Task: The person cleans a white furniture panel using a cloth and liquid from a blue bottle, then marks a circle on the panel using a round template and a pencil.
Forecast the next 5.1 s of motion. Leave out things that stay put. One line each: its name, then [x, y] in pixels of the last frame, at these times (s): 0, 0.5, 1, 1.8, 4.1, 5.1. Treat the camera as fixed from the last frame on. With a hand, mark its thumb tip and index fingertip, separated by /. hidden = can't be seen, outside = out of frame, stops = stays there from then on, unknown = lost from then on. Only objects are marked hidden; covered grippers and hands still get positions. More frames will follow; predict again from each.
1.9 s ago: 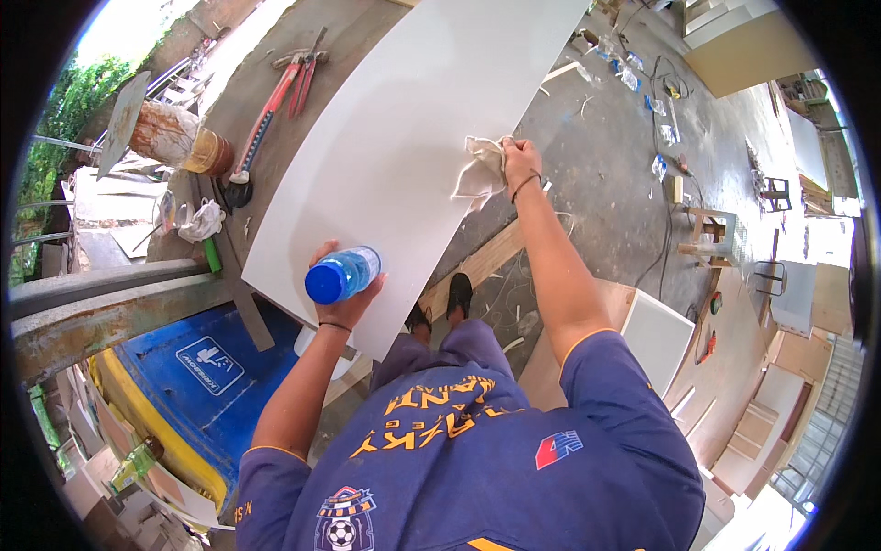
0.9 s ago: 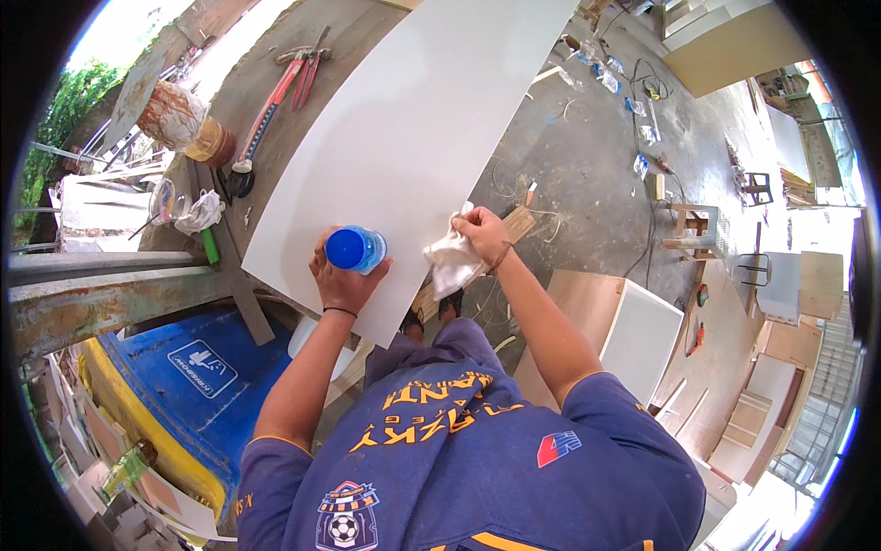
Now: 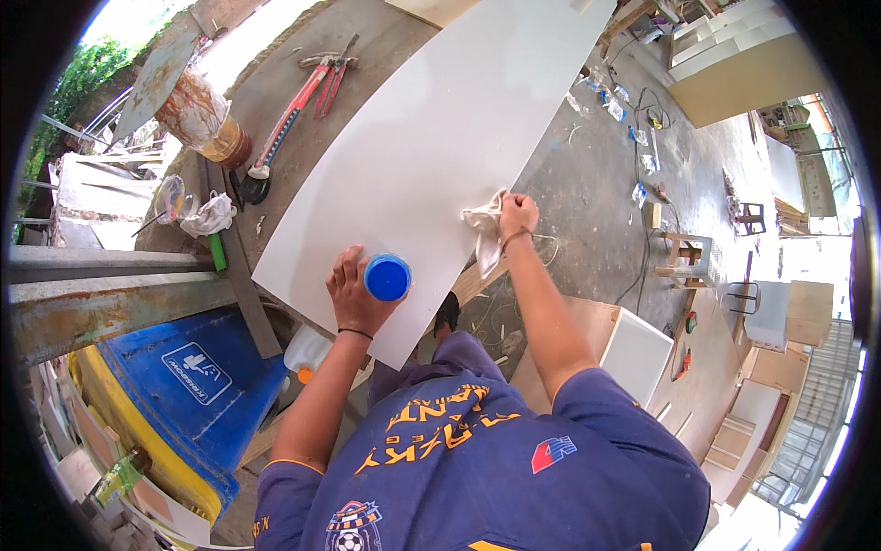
white cloth rag: [486, 227] [505, 196] [472, 221] [501, 184] [398, 45] [368, 86]
blue-capped plastic bottle: [387, 277] [393, 274] [376, 267] [381, 262] [314, 118] [314, 118]
left hand: [403, 286]/[367, 250] [407, 286]/[372, 248] [399, 284]/[369, 253] [410, 276]/[382, 253] [454, 234]/[436, 211] [354, 326]/[328, 348]
right hand: [506, 192]/[507, 199] [525, 167]/[527, 176] [502, 189]/[504, 201] [532, 150]/[536, 161] outside [598, 94]/[591, 94]

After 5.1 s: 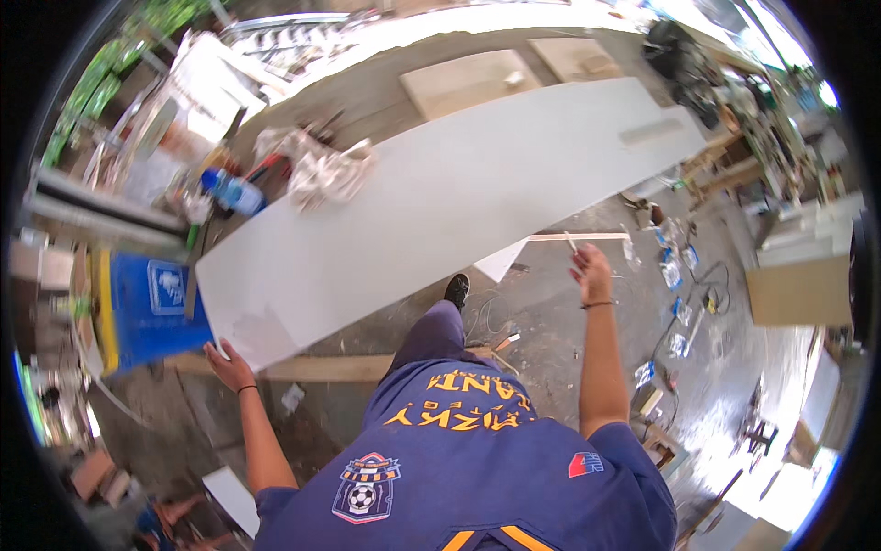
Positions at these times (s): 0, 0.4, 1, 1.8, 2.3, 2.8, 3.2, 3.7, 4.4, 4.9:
long white notched panel: [454, 193] [507, 174] [507, 174] [512, 186] [549, 250] [673, 171] [591, 110] [465, 395] [422, 301] [381, 279]
left hand: [227, 338]/[211, 340] [410, 167]/[389, 147] [445, 143]/[418, 147] [454, 132]/[421, 133] [570, 212]/[509, 227] [506, 223]/[468, 249] [355, 257]/[375, 203] [463, 310]/[503, 281] [420, 353]/[452, 319] [369, 362]/[375, 326]
right hand: [587, 245]/[583, 243] [565, 225]/[555, 228] [550, 231]/[545, 237] [559, 236]/[551, 235] [615, 274]/[605, 262] [680, 270]/[678, 245] [709, 307]/[715, 264] [558, 487]/[515, 468] [533, 169]/[551, 173] [475, 136]/[502, 129]

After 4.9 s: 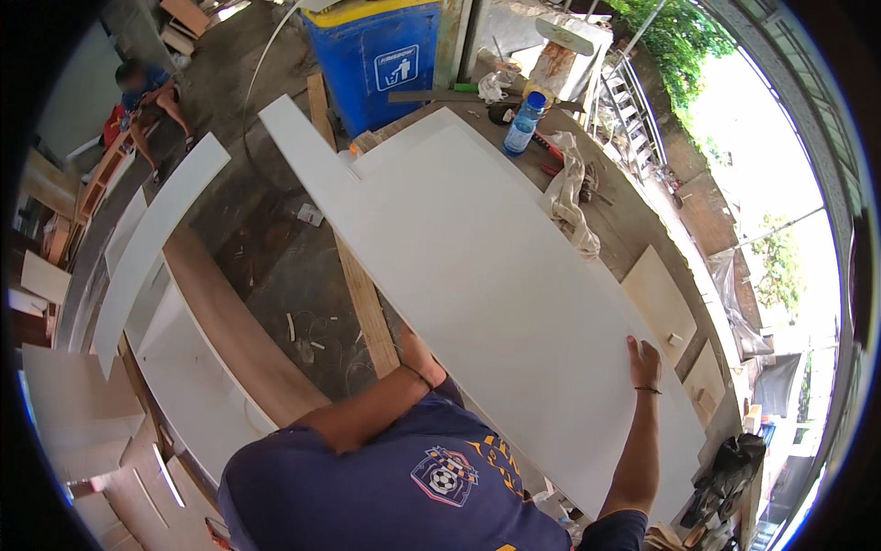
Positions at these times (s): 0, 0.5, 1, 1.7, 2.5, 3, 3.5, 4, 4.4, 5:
long white notched panel: [496, 296] [514, 298] [568, 361] [541, 348] [612, 457] stops
small edge trimmer block: [674, 340] [674, 340] [674, 340] [689, 352] [617, 545] [604, 541] [586, 527] [594, 532] [597, 522] [600, 528]
left hand: [414, 304]/[448, 301] [416, 295]/[445, 289] [429, 297]/[443, 298] [450, 329]/[433, 318] [615, 390]/[631, 369] [618, 390]/[634, 368] [637, 416]/[654, 399] [650, 422]/[662, 401] stops
right hand: [629, 337]/[638, 356] [615, 326]/[619, 335] [617, 326]/[618, 329] [668, 355]/[670, 348] [618, 549]/[620, 544] [598, 544]/[599, 537] [578, 532]/[583, 522] [591, 528]/[588, 525] [592, 520]/[589, 514] [599, 526]/[592, 522]

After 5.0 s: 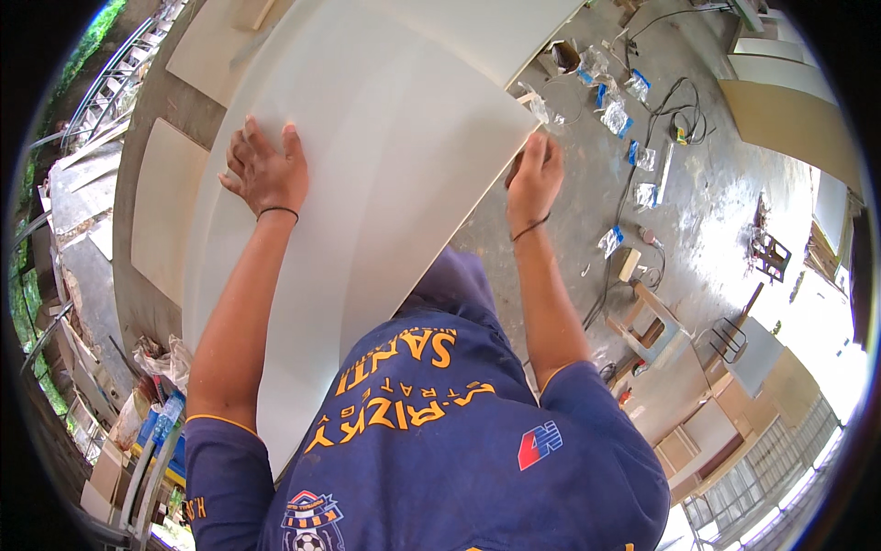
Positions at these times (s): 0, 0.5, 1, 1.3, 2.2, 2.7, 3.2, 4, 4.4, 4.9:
small edge trimmer block: [531, 145] [528, 141] [559, 125] [548, 122] [550, 104] [552, 116] [524, 152] [494, 189] [440, 256] [389, 318]
left hand: [289, 127]/[248, 117] [288, 125]/[245, 117] [287, 130]/[249, 116] [288, 163]/[261, 140] [295, 164]/[269, 141] [328, 167]/[296, 131] [331, 163]/[298, 127] [240, 395]/[212, 381] unknown
right hand: [531, 139]/[523, 141] [524, 135]/[520, 136] [576, 127]/[563, 114] [554, 122]/[549, 109] [558, 91]/[552, 90] [568, 100]/[567, 101] [533, 142]/[537, 140] [503, 176]/[509, 174] [451, 244]/[461, 234] [396, 307]/[408, 293]

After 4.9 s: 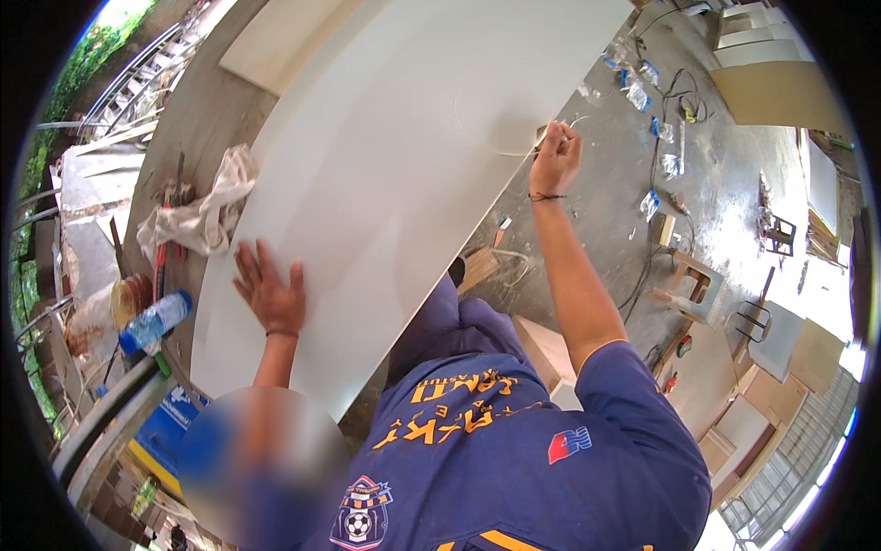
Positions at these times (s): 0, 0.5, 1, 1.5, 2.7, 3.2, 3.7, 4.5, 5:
long white notched panel: [406, 158] [406, 158] [406, 158] [406, 158] [406, 158] [406, 158] [406, 158] [335, 352] [352, 346]
small edge trimmer block: [545, 135] [495, 198] [428, 300] [421, 312] [342, 410] [313, 456] [346, 461] [334, 424] [327, 440]
left hand: [298, 264]/[258, 240] [301, 251]/[261, 229] [326, 247]/[279, 216] [298, 421]/[278, 390] [305, 417]/[291, 388] [308, 415]/[293, 385] [312, 453]/[301, 437] [281, 467]/[270, 451] [278, 448]/[282, 438]
right hand: [552, 125]/[554, 126] [500, 192]/[507, 188] [427, 301]/[438, 291] [422, 308]/[431, 300] [340, 413]/[350, 403] [310, 458]/[318, 452] [348, 463]/[351, 457] [329, 425]/[340, 419] [323, 441]/[333, 433]

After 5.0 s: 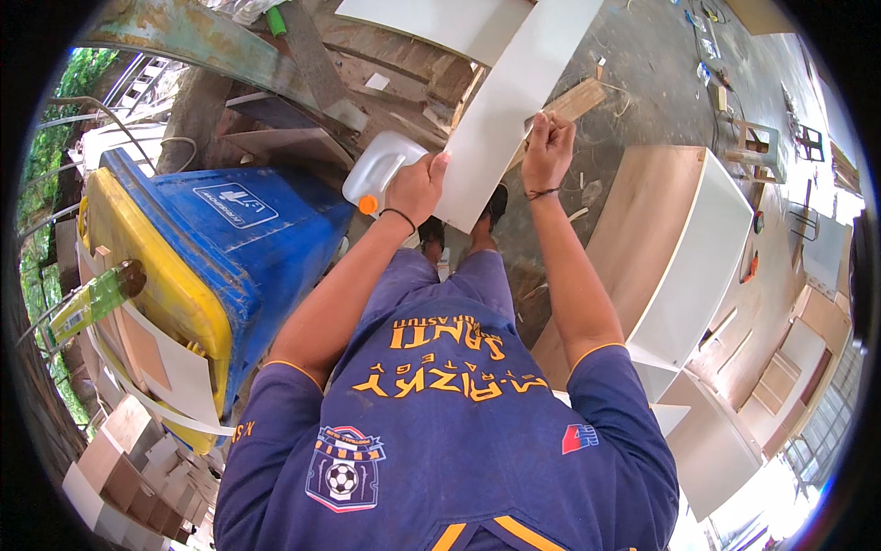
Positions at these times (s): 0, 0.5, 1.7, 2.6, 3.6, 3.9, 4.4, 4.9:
long white notched panel: [523, 76] [525, 75] outside outside outside outside stops
small edge trimmer block: [535, 125] [500, 181] [569, 270] [626, 148] [671, 64] [710, 62] outside outside
left hand: [444, 156]/[437, 167] [445, 149]/[438, 159] [449, 209]/[462, 208] [430, 219]/[437, 225] [416, 171]/[397, 188] [481, 40]/[443, 35] outside [587, 61]/[580, 82]
right hand: [535, 116]/[543, 116] [502, 176]/[510, 173] [580, 266]/[580, 263] [640, 136]/[637, 136] [684, 54]/[679, 54] [717, 52]/[714, 55] outside unknown

